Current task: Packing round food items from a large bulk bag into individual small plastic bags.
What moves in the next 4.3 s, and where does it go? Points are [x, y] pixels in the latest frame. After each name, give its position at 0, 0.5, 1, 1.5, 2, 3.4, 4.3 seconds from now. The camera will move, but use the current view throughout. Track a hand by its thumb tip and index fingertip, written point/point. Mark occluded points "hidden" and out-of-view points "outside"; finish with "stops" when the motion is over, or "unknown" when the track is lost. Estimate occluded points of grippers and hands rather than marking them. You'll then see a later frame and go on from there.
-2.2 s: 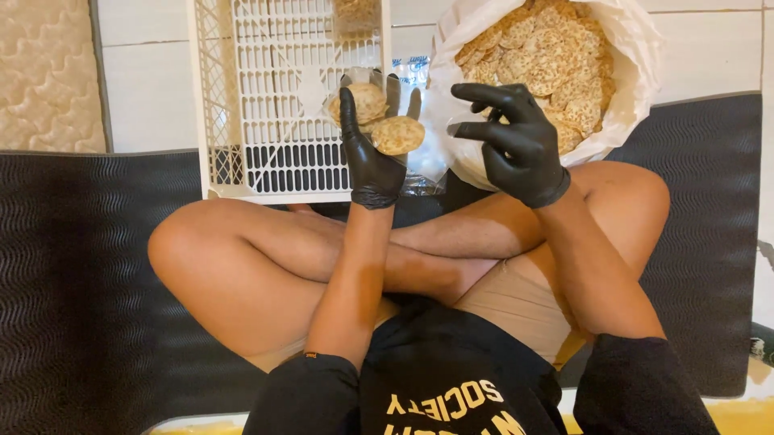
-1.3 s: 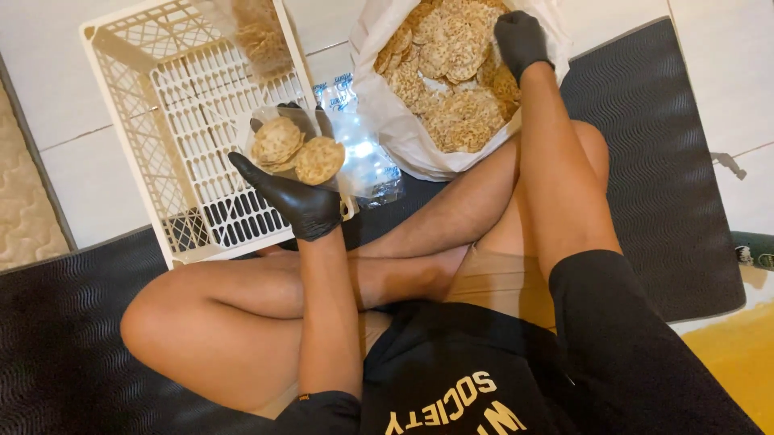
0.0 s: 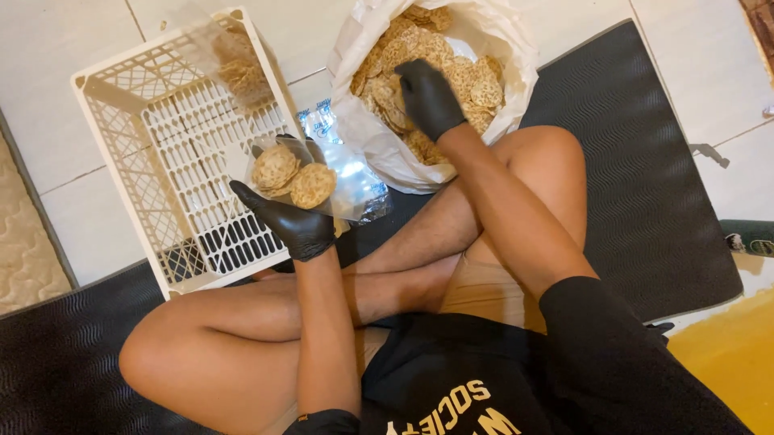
small clear plastic bag of round crackers: [294, 176] [295, 179] [293, 179] [290, 181] [288, 179] [256, 184] [256, 190]
round tan cracker: hidden hidden [410, 71] [399, 76] [389, 66] [329, 149] [331, 166]
left hand: [235, 184]/[256, 147] [237, 183]/[257, 146] [235, 185]/[255, 151] [230, 186]/[253, 152] [232, 186]/[253, 156] [194, 196]/[222, 175] [178, 204]/[216, 174]
right hand: [405, 79]/[397, 69] [395, 98]/[400, 73] [426, 69]/[417, 63] [404, 73]/[408, 68] [396, 70]/[392, 60] [338, 143]/[329, 124] [342, 163]/[334, 154]

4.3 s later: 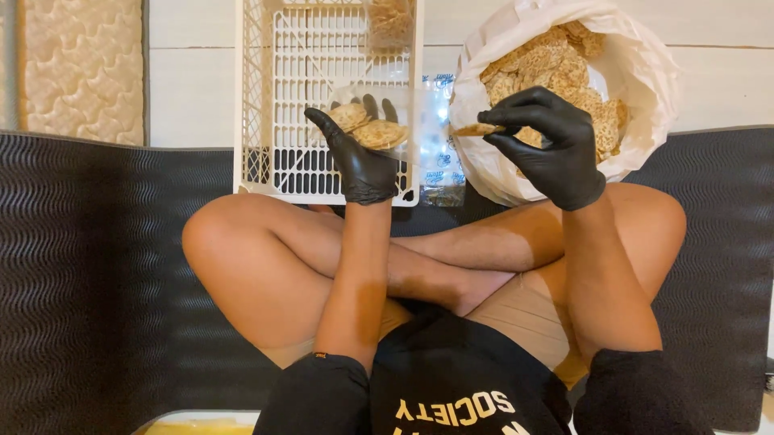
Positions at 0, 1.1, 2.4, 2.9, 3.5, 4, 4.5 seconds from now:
small clear plastic bag of round crackers: [368, 126] [383, 108] [404, 108] [409, 114] [401, 107] stops
round tan cracker: [474, 129] [435, 123] [428, 120] [432, 129] [424, 127] stops
left hand: [304, 105]/[337, 95] [363, 101]/[367, 77] [431, 138]/[418, 121] [425, 128]/[383, 85] [379, 98]/[404, 78] [377, 99]/[396, 90] [388, 108]/[397, 97]
right hand: [484, 132]/[486, 118] [462, 124]/[467, 120] [454, 138]/[438, 112] [457, 132]/[439, 124] [444, 144]/[436, 122] [425, 144]/[412, 135] [424, 154]/[413, 131]

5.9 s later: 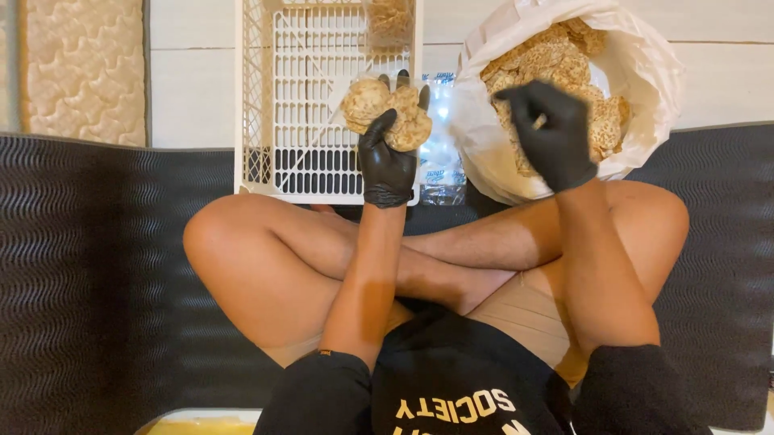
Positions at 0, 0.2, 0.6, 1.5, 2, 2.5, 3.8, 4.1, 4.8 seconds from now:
round tan cracker: hidden hidden hidden hidden hidden [520, 86] [472, 130] [446, 121] [411, 125]
left hand: [387, 112]/[386, 93] [396, 122]/[388, 82] [394, 121]/[389, 84] [390, 124]/[389, 92] [402, 133]/[397, 117] [408, 134]/[400, 123] [376, 122]/[381, 112] [413, 130]/[401, 114] [400, 128]/[385, 111]
right hand: [506, 96]/[497, 99] [542, 89]/[559, 66] [515, 108]/[529, 91] [522, 89]/[530, 99] [518, 81]/[525, 79] [524, 84]/[525, 87] [489, 126]/[486, 103] [466, 119]/[482, 114] [457, 117]/[444, 111]

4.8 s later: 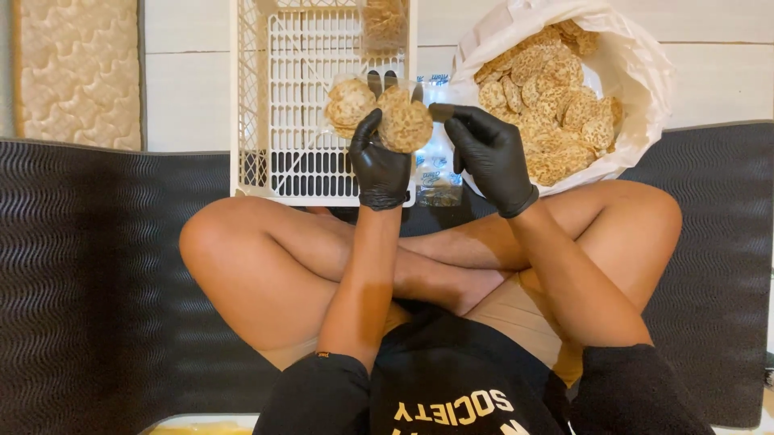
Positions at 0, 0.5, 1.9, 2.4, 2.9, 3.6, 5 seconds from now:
small clear plastic bag of round crackers: [381, 114] [379, 108] [485, 151] [435, 123] [451, 123] [457, 113] [398, 95]
left hand: [396, 128]/[381, 111] [393, 121]/[383, 104] [444, 165]/[454, 128] [436, 152]/[434, 118] [460, 140]/[428, 114] [459, 159]/[443, 117] [407, 147]/[391, 109]
right hand: [452, 116]/[439, 110] [434, 135]/[430, 105] [534, 101]/[527, 90] [507, 91]/[531, 20] [453, 109]/[461, 93] [448, 131]/[464, 95] [409, 64]/[396, 59]

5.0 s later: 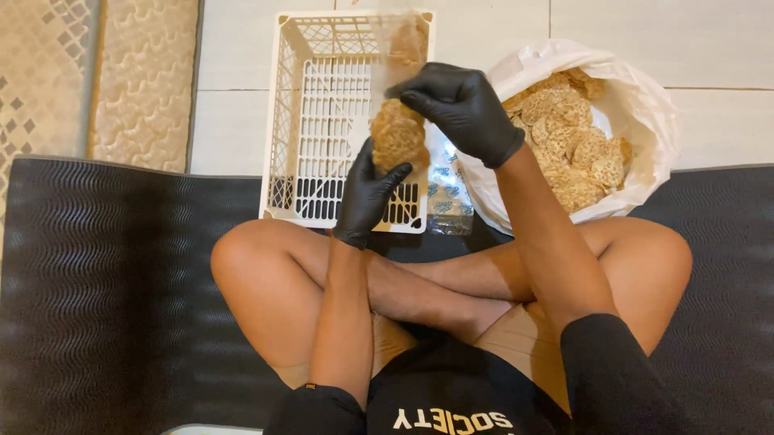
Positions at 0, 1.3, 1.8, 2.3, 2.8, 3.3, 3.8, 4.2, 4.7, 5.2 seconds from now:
small clear plastic bag of round crackers: [398, 128] [436, 162] [402, 138] [402, 144] [408, 144] [409, 161] [410, 144] [401, 111] [396, 78] [397, 57]
left hand: [409, 174]/[395, 140] [428, 170]/[416, 153] [414, 147]/[392, 128] [413, 160]/[396, 132] [409, 167]/[401, 140] [414, 173]/[406, 151] [408, 169]/[403, 148] [402, 146]/[390, 116] [381, 115]/[383, 94] [384, 97]/[380, 75]
right hand: [403, 102]/[393, 98] [437, 112]/[443, 114] [415, 131]/[422, 129] [415, 113]/[417, 113] [430, 112]/[428, 108] [400, 142]/[396, 128] [458, 87]/[440, 76] [413, 69]/[409, 63] [398, 45]/[396, 45] outside/[421, 1]

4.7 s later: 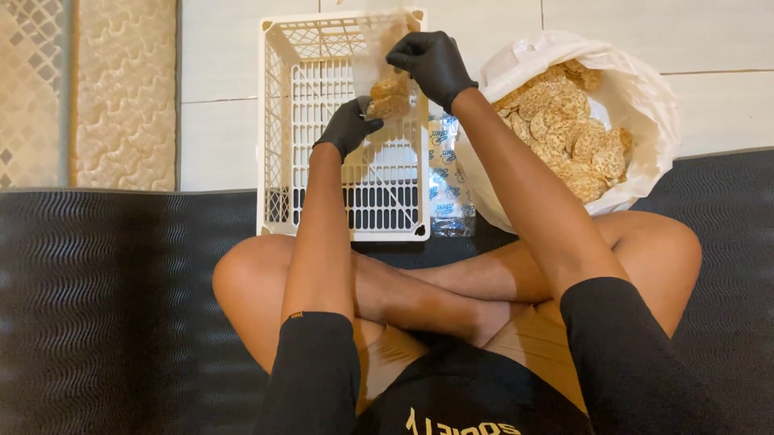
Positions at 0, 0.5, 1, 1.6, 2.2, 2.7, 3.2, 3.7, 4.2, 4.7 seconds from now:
small clear plastic bag of round crackers: [391, 92] [391, 70] [408, 88] stops
left hand: [377, 127]/[378, 106] [379, 109]/[374, 87] [387, 115]/[364, 75] [382, 125]/[379, 121] [443, 219]/[448, 209] [446, 205]/[448, 204] [445, 205]/[447, 208] [455, 189]/[441, 166] [444, 209]/[419, 222] [450, 192]/[448, 156]
right hand: [392, 59]/[389, 60] [419, 14]/[413, 15] [445, 108]/[437, 105] [446, 238]/[448, 233] [452, 217]/[461, 194] [454, 222]/[461, 201] [448, 220]/[456, 206] [448, 218]/[459, 211] [460, 211]/[465, 207] [463, 196]/[471, 194]

